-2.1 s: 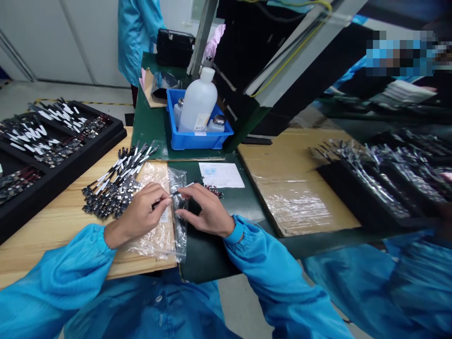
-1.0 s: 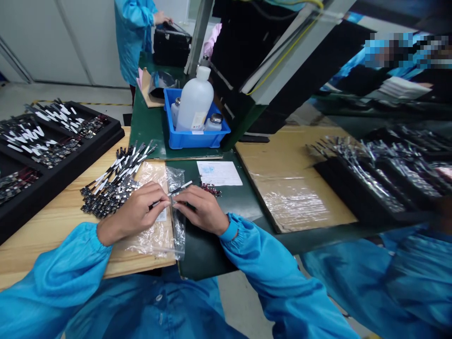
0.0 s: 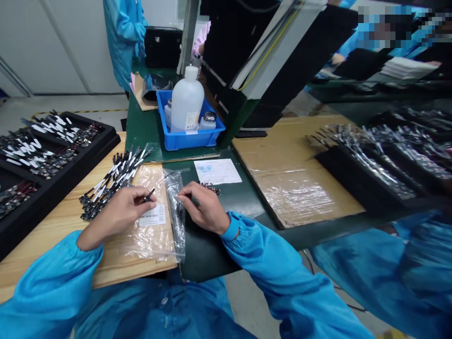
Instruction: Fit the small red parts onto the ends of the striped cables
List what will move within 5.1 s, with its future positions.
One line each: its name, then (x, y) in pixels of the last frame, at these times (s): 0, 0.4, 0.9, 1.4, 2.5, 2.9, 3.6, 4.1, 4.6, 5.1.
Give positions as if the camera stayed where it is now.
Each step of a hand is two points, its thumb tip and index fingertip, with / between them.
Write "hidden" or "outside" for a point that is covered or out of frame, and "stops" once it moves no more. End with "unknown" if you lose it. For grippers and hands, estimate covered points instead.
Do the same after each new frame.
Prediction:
black and white striped cable: (149, 195) (143, 177) (154, 179) (156, 179) (155, 177) (156, 176) (148, 176) (139, 175) (128, 204) (131, 208)
left hand: (157, 204)/(156, 201) (164, 197)/(162, 191) (167, 199)/(164, 197) (168, 201)/(165, 198) (168, 201)/(165, 199) (169, 203)/(167, 200) (166, 197)/(162, 196) (170, 206)/(168, 202) (173, 214)/(175, 201) (174, 215)/(176, 205)

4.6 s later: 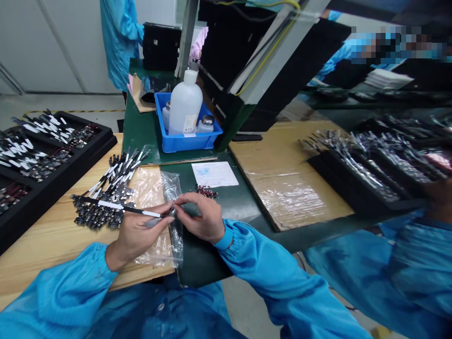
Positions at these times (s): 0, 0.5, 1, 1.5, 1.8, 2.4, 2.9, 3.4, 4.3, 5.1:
black and white striped cable: (125, 208) (129, 213) (144, 191) outside outside outside outside hidden hidden hidden
black and white striped cable: hidden hidden hidden hidden hidden hidden hidden (93, 190) (140, 179) (138, 182)
left hand: (171, 218)/(173, 205) (172, 219)/(174, 208) (159, 201)/(165, 198) outside outside outside (58, 213)/(68, 210) (82, 199)/(76, 203) (149, 197)/(142, 195) (148, 198)/(142, 195)
right hand: (178, 205)/(176, 202) (179, 208)/(177, 208) (180, 205)/(180, 202) (178, 207)/(177, 208) (176, 209)/(174, 209) (177, 208)/(175, 208) (182, 203)/(179, 205) (203, 179)/(203, 179) (212, 192)/(206, 191) (201, 189)/(199, 190)

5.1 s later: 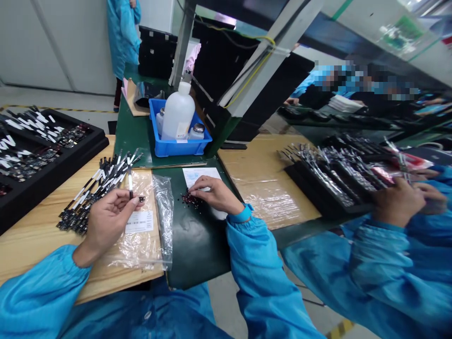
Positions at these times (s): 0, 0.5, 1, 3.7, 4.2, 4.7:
black and white striped cable: (131, 184) (131, 184) (141, 184) hidden hidden hidden
small red part: hidden (195, 179) (169, 198) hidden hidden hidden
left hand: (140, 199)/(134, 197) (138, 197)/(129, 186) (146, 209)/(152, 205) unknown
right hand: (192, 192)/(189, 193) (196, 181)/(195, 181) (172, 197)/(171, 196) (159, 213)/(161, 211) (161, 211)/(162, 210) (163, 211)/(163, 212)

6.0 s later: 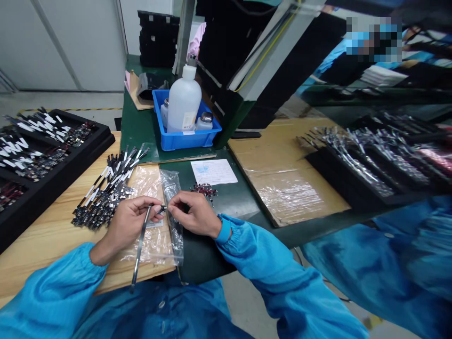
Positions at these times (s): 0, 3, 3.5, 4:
black and white striped cable: (142, 238) (154, 233) (143, 201) (144, 198)
right hand: (171, 207)/(171, 211) (167, 208)/(168, 201) (168, 202)/(168, 188) (170, 202)/(167, 191)

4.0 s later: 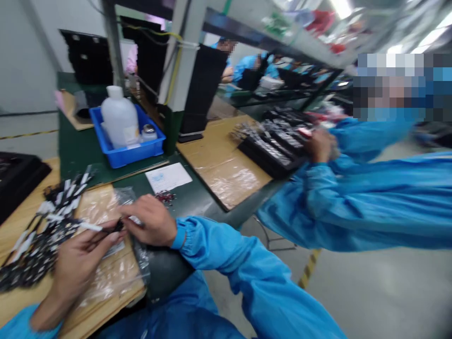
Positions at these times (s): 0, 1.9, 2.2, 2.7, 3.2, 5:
black and white striped cable: (88, 226) (7, 224) outside hidden hidden hidden
left hand: (119, 235)/(115, 225) (71, 231)/(68, 217) outside unknown
right hand: (122, 221)/(116, 210) (135, 224)/(128, 221) (133, 220)/(126, 223) (129, 224)/(126, 225) (132, 217)/(127, 220) (161, 186)/(162, 186)

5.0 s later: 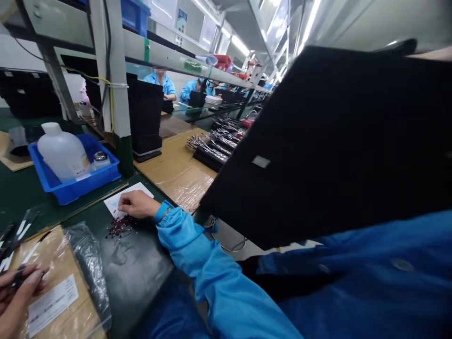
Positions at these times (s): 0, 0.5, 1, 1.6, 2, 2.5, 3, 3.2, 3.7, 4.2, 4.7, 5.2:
black and white striped cable: hidden (33, 252) (28, 258) (21, 265) (27, 272) (24, 266) (31, 267) (34, 264) (21, 268) (30, 267) (26, 286) (21, 276)
right hand: (120, 209)/(121, 209) (117, 209)/(117, 211) (111, 203)/(112, 205) (106, 212)/(108, 216) (49, 265)/(49, 268) (52, 267)/(56, 259) (47, 271)/(53, 261) (49, 271)/(53, 263) (52, 264)/(46, 256) (50, 272)/(44, 247) (48, 276)/(44, 255) (51, 264)/(57, 266)

